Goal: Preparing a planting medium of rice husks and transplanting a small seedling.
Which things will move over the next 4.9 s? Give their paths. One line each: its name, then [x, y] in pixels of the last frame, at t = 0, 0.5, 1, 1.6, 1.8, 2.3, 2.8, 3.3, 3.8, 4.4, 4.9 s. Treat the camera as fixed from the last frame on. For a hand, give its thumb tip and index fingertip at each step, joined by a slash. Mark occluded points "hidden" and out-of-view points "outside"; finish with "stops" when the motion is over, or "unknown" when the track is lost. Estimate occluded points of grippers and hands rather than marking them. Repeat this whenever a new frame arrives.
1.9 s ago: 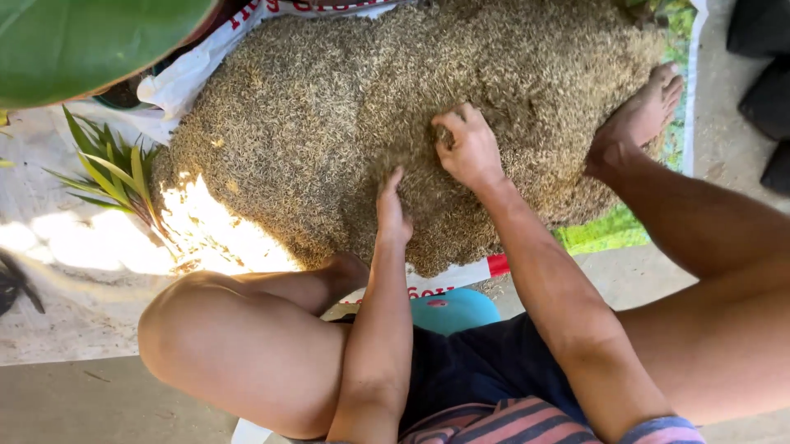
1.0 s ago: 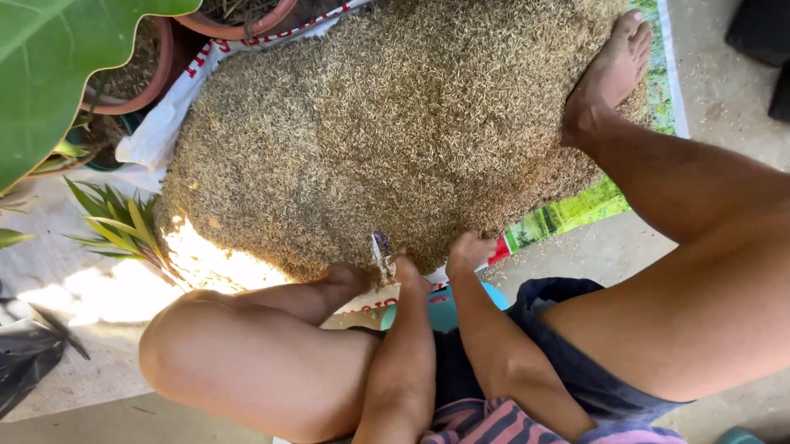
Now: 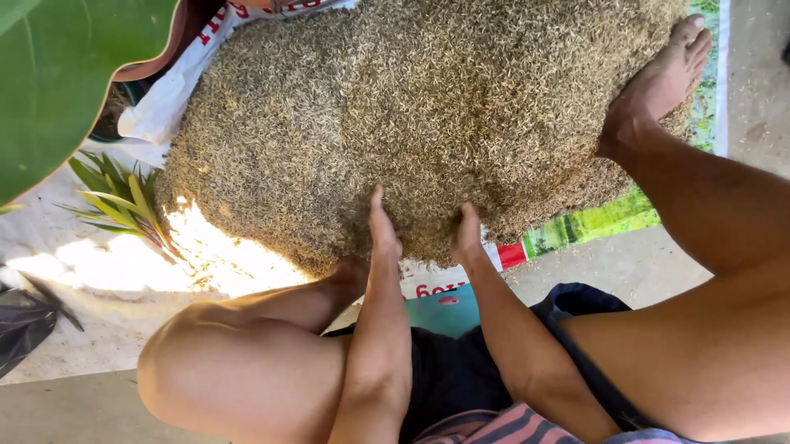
rice husk and soil mix: [413, 130] [415, 129] [452, 142] [395, 128] [393, 135] [399, 141] [397, 140] [392, 142] [402, 159] [415, 166] [412, 173]
left hand: [380, 180]/[373, 200] [435, 196]/[403, 205] [507, 181]/[454, 158] [391, 244]/[383, 261] [398, 230]/[390, 249] [423, 237]/[408, 242] [412, 243]/[400, 252] [426, 243]/[424, 253] [399, 209]/[424, 207] [380, 213]/[401, 206] [380, 207]/[399, 201]
right hand: [458, 200]/[460, 203] [454, 205]/[471, 204] [527, 157]/[543, 152] [504, 230]/[510, 228] [492, 252]/[495, 252] [502, 239]/[505, 237] [509, 240]/[509, 239] [438, 253]/[447, 241] [432, 234]/[429, 225] [424, 218]/[419, 221] [461, 205]/[448, 206]

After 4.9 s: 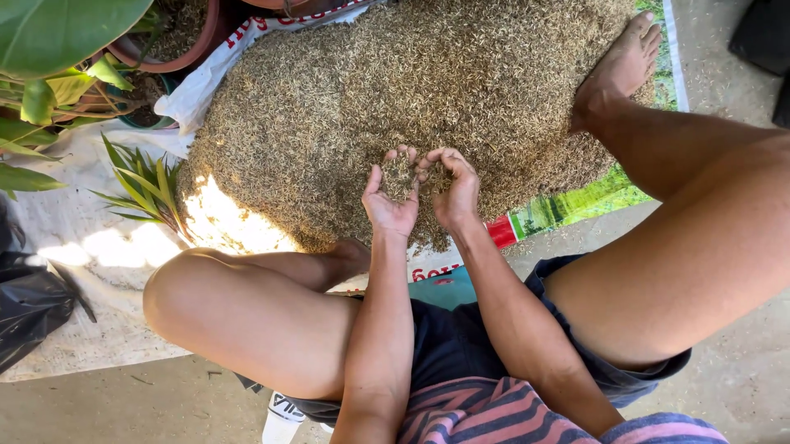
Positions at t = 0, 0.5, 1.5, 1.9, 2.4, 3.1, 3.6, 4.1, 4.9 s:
left hand: [374, 166]/[390, 157] [377, 154]/[402, 161] [423, 173]/[416, 151] [380, 152]/[400, 156] [418, 155]/[438, 148] [455, 155]/[460, 144] [418, 144]/[437, 149] [391, 146]/[401, 130] [383, 145]/[406, 131]
right hand: [446, 156]/[433, 157] [437, 157]/[433, 143] [452, 146]/[448, 133] [457, 132]/[442, 132] [427, 138]/[438, 103] [484, 120]/[430, 118] [477, 118]/[417, 122] [437, 147]/[430, 137] [456, 121]/[444, 132]

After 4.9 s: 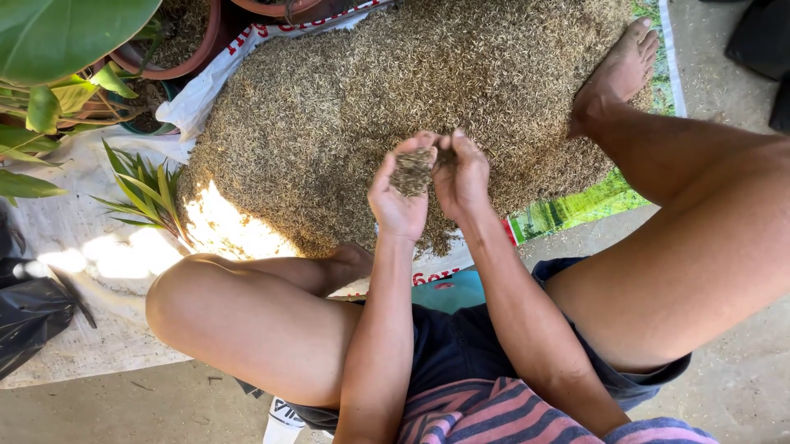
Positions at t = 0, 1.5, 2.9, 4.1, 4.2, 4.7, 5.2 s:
rice husk and soil mix: [401, 133] [417, 116] [427, 108] [407, 116] [412, 116] [439, 108] [433, 109]
left hand: [387, 155]/[411, 141] [463, 73]/[460, 80] [483, 71]/[412, 38] [431, 166]/[401, 148] [440, 156]/[407, 136] [486, 95]/[484, 48] [495, 60]/[490, 21]
right hand: [460, 131]/[448, 142] [505, 161]/[516, 166] [504, 71]/[528, 95] [433, 164]/[447, 160] [443, 159]/[464, 159] [519, 66]/[529, 80] [525, 46]/[548, 54]

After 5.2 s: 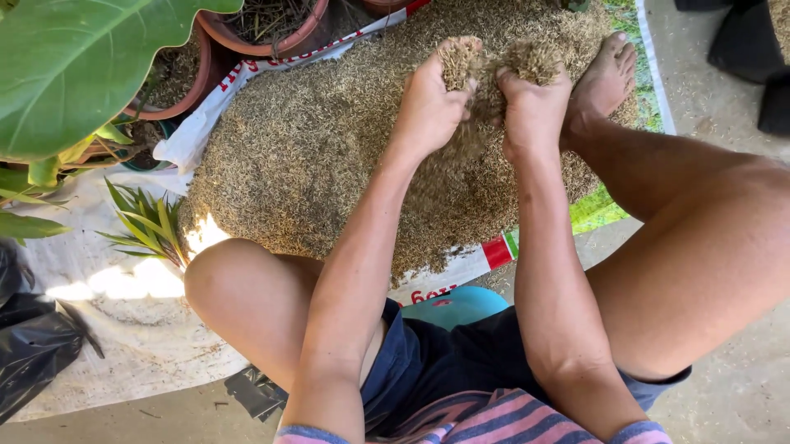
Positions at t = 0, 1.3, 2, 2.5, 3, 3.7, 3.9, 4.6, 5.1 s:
rice husk and soil mix: [413, 138] [390, 148] [400, 145] [416, 140] [415, 143] [397, 148] [395, 142] [405, 141] [424, 134]
left hand: [469, 90]/[463, 53] [393, 195]/[383, 217] [427, 173]/[386, 177] [472, 124]/[439, 106] [478, 90]/[437, 45] [377, 169]/[353, 170] [399, 171]/[372, 170] [440, 194]/[434, 181] [445, 133]/[421, 118]
right hand: [499, 75]/[519, 82] [412, 194]/[444, 214] [443, 164]/[454, 178] [487, 122]/[468, 121] [498, 71]/[500, 52] [439, 205]/[444, 213] [416, 188]/[430, 200] [452, 176]/[464, 161] [484, 99]/[500, 69]

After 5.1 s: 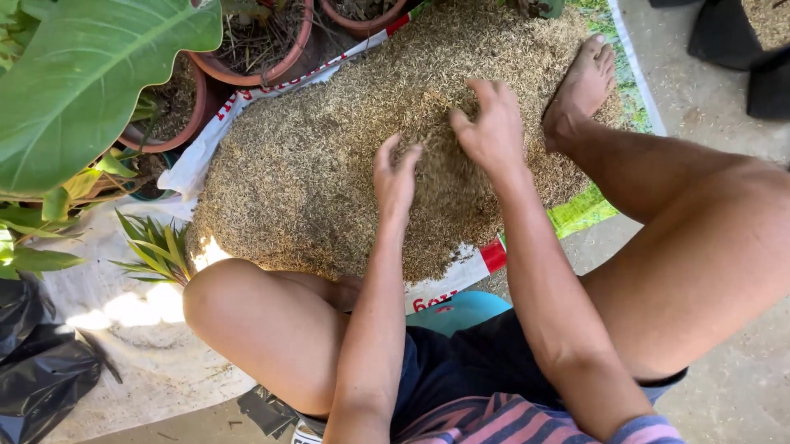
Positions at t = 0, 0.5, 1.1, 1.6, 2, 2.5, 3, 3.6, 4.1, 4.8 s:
rice husk and soil mix: [401, 148] [391, 155] [375, 161] [369, 163] [359, 167] [359, 166] [371, 168] [380, 159] [384, 160] [362, 162]
left hand: [419, 146]/[398, 133] [371, 246]/[384, 269] [319, 229]/[354, 231] [361, 195]/[378, 199] [361, 147]/[370, 148] [364, 117]/[400, 102] [464, 130]/[461, 92] [469, 90]/[470, 64] [433, 87]/[435, 67] [347, 252]/[358, 261]
right hand: [455, 110]/[468, 80] [471, 109]/[486, 82] [339, 221]/[337, 199] [373, 203]/[372, 187] [372, 137]/[375, 140] [392, 148]/[382, 111] [483, 92]/[476, 114] [471, 111]/[465, 120] [505, 56]/[484, 59] [319, 175]/[314, 154]

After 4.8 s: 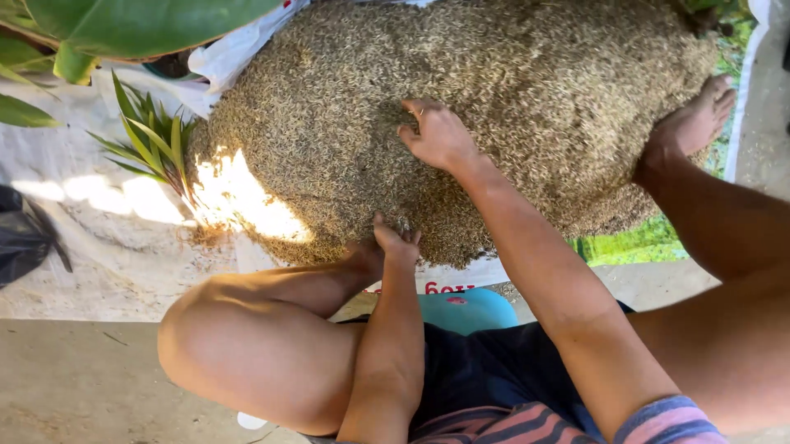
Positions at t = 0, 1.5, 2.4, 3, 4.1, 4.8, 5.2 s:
rice husk and soil mix: [438, 130] [463, 136] [569, 145] [577, 149] [498, 137] [518, 148] [511, 145]
left hand: [379, 218]/[382, 228] [523, 100]/[489, 99] [645, 141]/[627, 60] [737, 102]/[712, 108] [571, 128]/[601, 108] [482, 111]/[532, 78] [525, 108]/[558, 96]
right hand: [401, 133]/[400, 104] [519, 142]/[531, 100] [704, 90]/[703, 118] [731, 89]/[695, 84] [613, 102]/[587, 88] [551, 119]/[581, 71] [631, 91]/[681, 58]

